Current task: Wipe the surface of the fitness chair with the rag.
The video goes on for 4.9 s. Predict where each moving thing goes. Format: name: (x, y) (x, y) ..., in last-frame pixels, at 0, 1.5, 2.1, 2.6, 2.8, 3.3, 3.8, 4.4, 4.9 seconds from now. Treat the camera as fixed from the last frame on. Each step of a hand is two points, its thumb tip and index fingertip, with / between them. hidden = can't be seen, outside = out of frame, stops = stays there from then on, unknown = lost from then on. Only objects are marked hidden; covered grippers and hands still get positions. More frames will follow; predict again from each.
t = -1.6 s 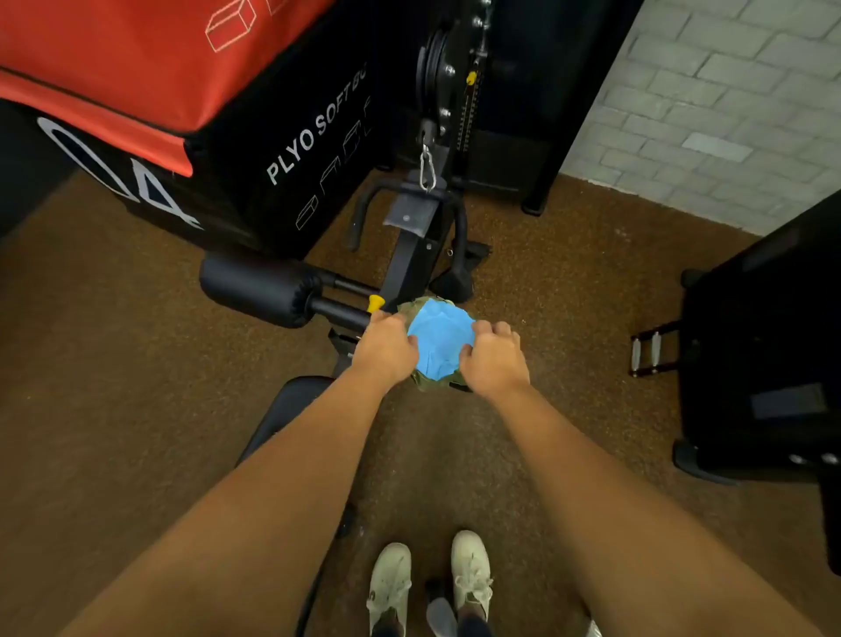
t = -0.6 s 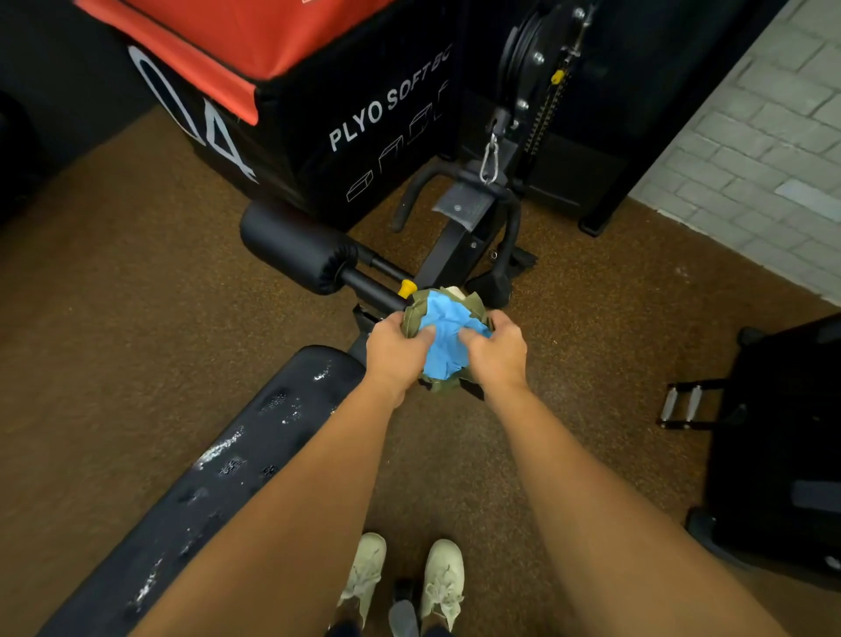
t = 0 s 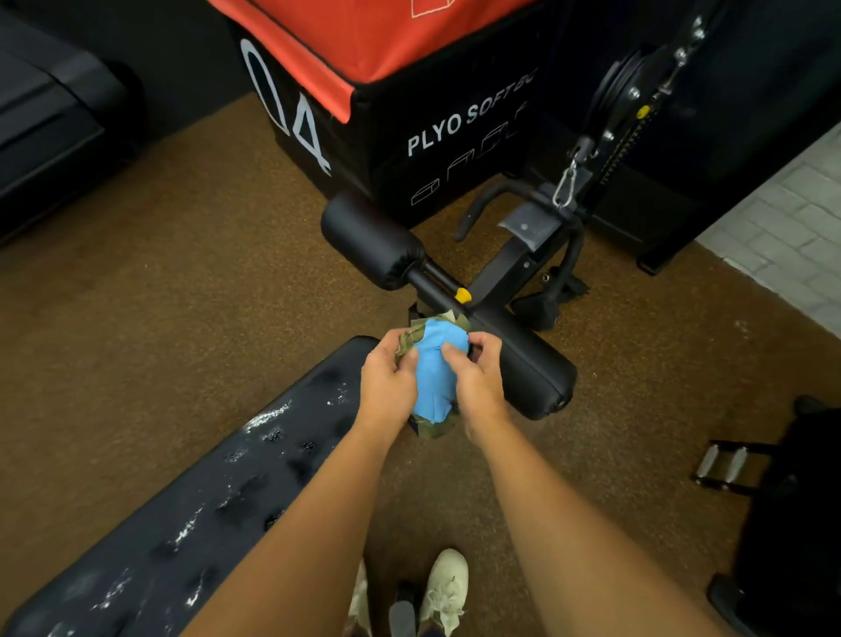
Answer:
blue and olive-green rag bundle: (436, 370) (388, 386) (388, 389) (379, 402) (375, 406) (374, 406) (379, 396) (377, 381) (369, 382)
left hand: (413, 351)/(426, 336) (334, 418)/(318, 397) (336, 420)/(315, 399) (330, 425)/(311, 403) stops
right hand: (442, 346)/(460, 338) (368, 400)/(373, 373) (371, 399)/(381, 373) (380, 381)/(379, 372) (353, 414)/(368, 398) (354, 429)/(361, 401) (365, 412)/(370, 385) (359, 393)/(358, 369) (353, 401)/(345, 377)

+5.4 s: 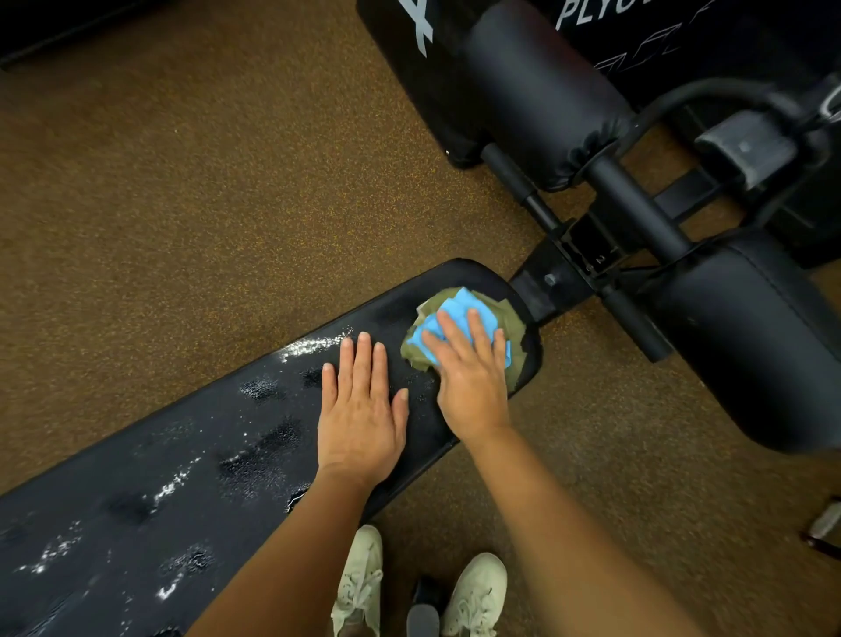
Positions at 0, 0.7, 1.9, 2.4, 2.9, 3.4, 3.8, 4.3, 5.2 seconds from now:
blue and olive-green rag bundle: (464, 336) (496, 317) (510, 350) (517, 325) (501, 319) (500, 303) (500, 299) (496, 283) (459, 279)
left hand: (401, 389)/(372, 349) (399, 389)/(371, 347) (399, 390)/(372, 348) (398, 391)/(371, 347) (387, 388)/(361, 346) (394, 375)/(364, 330) (394, 374)/(362, 330) (393, 375)/(363, 329) (371, 386)/(337, 342)
right hand: (447, 367)/(430, 335) (480, 335)/(470, 305) (496, 384)/(492, 354) (505, 357)/(499, 327) (490, 340)/(476, 309) (481, 308)/(472, 273) (485, 305)/(474, 272) (480, 278)/(479, 255) (425, 273)/(423, 246)

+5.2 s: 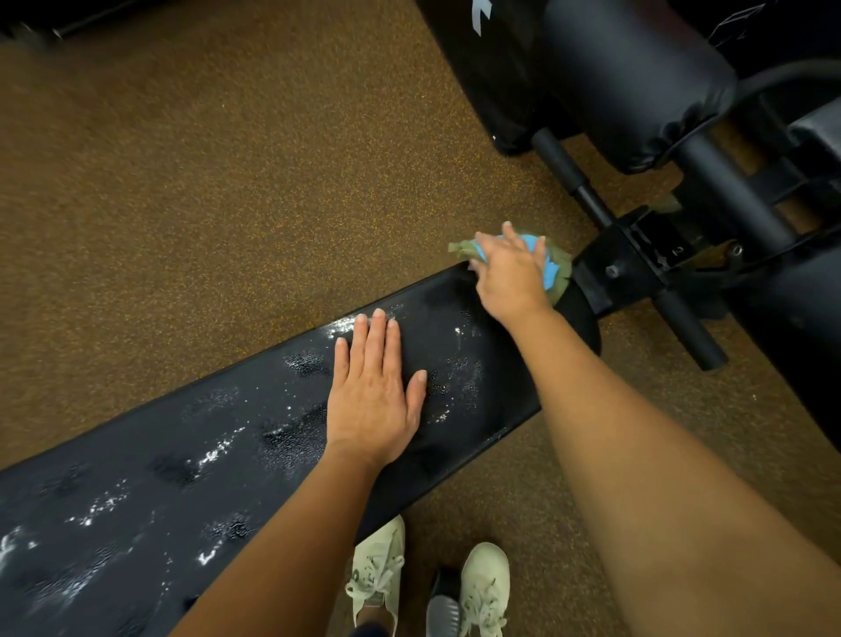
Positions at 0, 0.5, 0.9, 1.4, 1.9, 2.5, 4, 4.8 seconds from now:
blue and olive-green rag bundle: (515, 264) (465, 291) (472, 302) (480, 343) (504, 372) (525, 346) (479, 380) (498, 359)
left hand: (419, 369)/(385, 321) (414, 370)/(384, 325) (410, 372)/(379, 328) (410, 373)/(381, 325) (410, 374)/(379, 326) (410, 376)/(379, 329) (407, 379)/(374, 331) (392, 385)/(354, 335)
right hand: (479, 256)/(478, 228) (435, 310)/(421, 283) (464, 336)/(433, 307) (447, 373)/(440, 340) (477, 406)/(470, 368) (508, 369)/(493, 326) (457, 405)/(432, 370) (463, 367)/(458, 331)

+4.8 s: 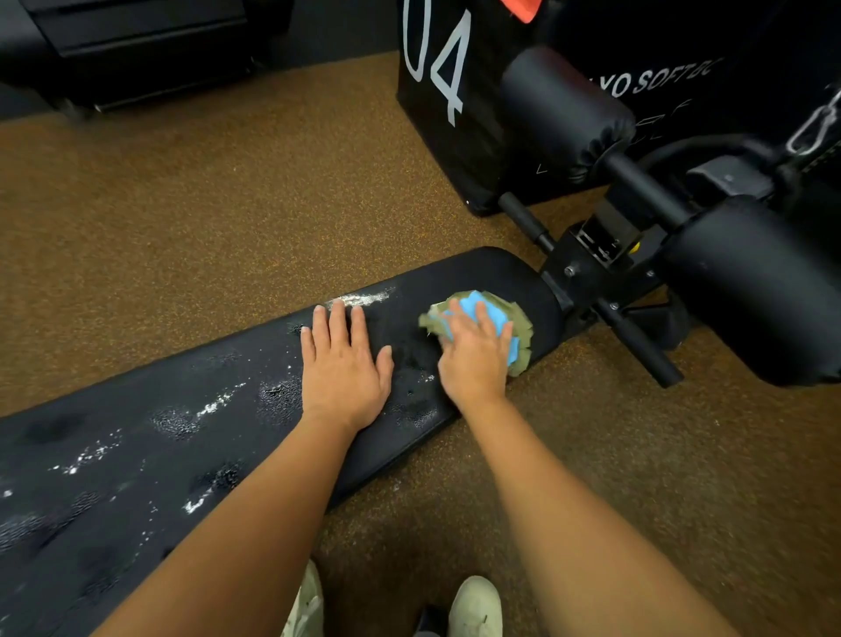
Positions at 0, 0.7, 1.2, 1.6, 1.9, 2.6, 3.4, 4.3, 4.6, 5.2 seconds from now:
blue and olive-green rag bundle: (478, 330) (455, 311) (450, 282) (451, 279) (440, 282) (427, 272) (411, 272) (397, 282) (416, 279) (382, 301)
left hand: (386, 344)/(353, 306) (379, 345)/(335, 307) (378, 343)/(333, 302) (366, 343)/(322, 304) (363, 344)/(318, 303) (365, 343)/(321, 304) (365, 344)/(320, 303) (351, 346)/(310, 308) (327, 357)/(291, 315) (326, 359)/(292, 318)
right hand: (448, 337)/(443, 307) (452, 330)/(423, 305) (434, 290)/(420, 265) (437, 290)/(424, 264) (439, 301)/(408, 277) (403, 282)/(383, 274) (374, 272)/(381, 274) (364, 297)/(355, 273) (383, 288)/(379, 264) (376, 328)/(350, 302)

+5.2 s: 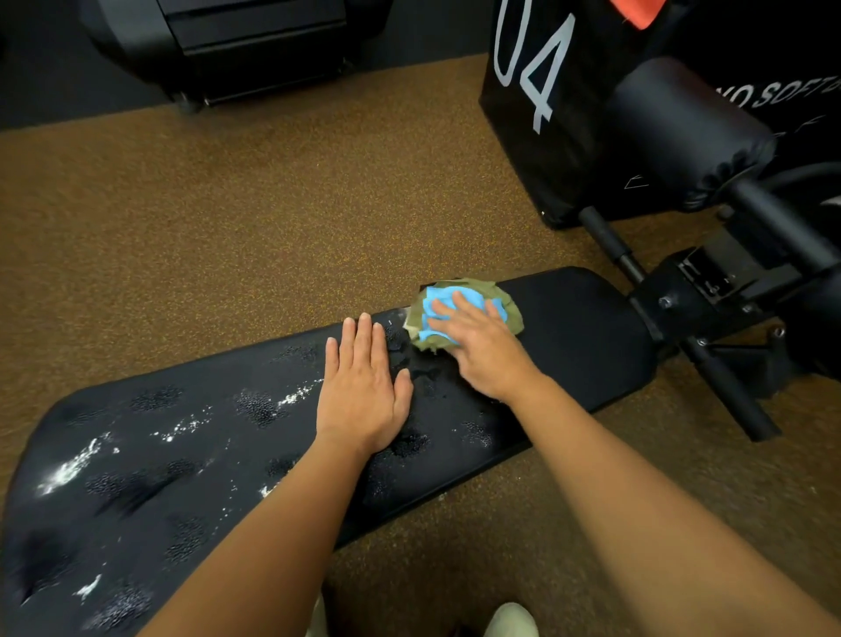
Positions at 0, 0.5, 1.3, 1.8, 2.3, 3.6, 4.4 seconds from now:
blue and olive-green rag bundle: (461, 314) (484, 301) (449, 314) (459, 310) (470, 313) (490, 377) (501, 361)
right hand: (452, 340)/(429, 311) (473, 320)/(456, 289) (443, 335)/(418, 316) (452, 332)/(431, 312) (456, 328)/(444, 304) (455, 361)/(459, 383) (462, 380)/(494, 366)

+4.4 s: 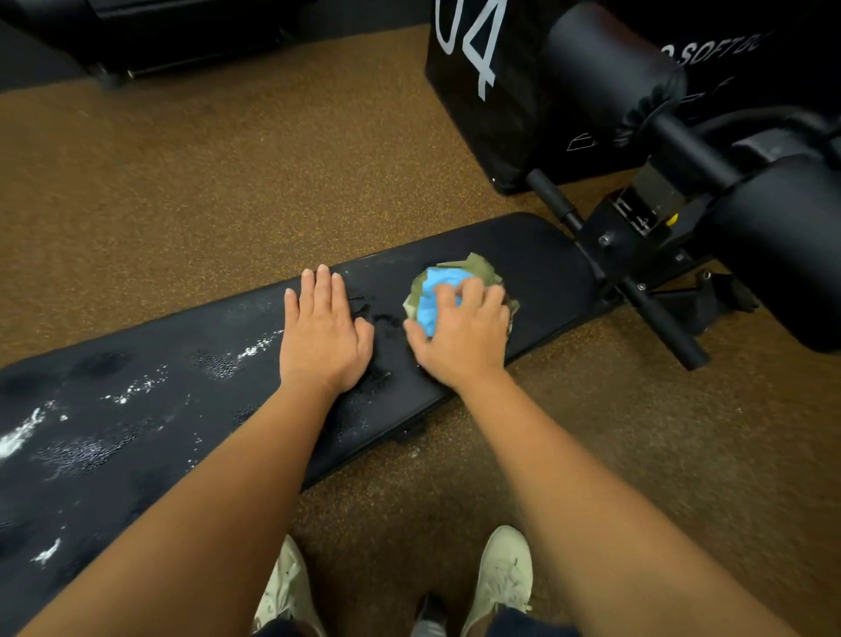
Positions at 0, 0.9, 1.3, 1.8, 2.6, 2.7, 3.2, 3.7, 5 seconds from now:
blue and olive-green rag bundle: (457, 298) (459, 317) (431, 341) (455, 342) (457, 340) (463, 330) (487, 310) (477, 315) (527, 326)
right hand: (421, 318)/(451, 305) (422, 340)/(449, 296) (405, 383)/(397, 341) (437, 379)/(433, 336) (429, 384)/(424, 345) (447, 369)/(444, 329) (473, 335)/(456, 304) (440, 332)/(446, 296) (502, 336)/(509, 320)

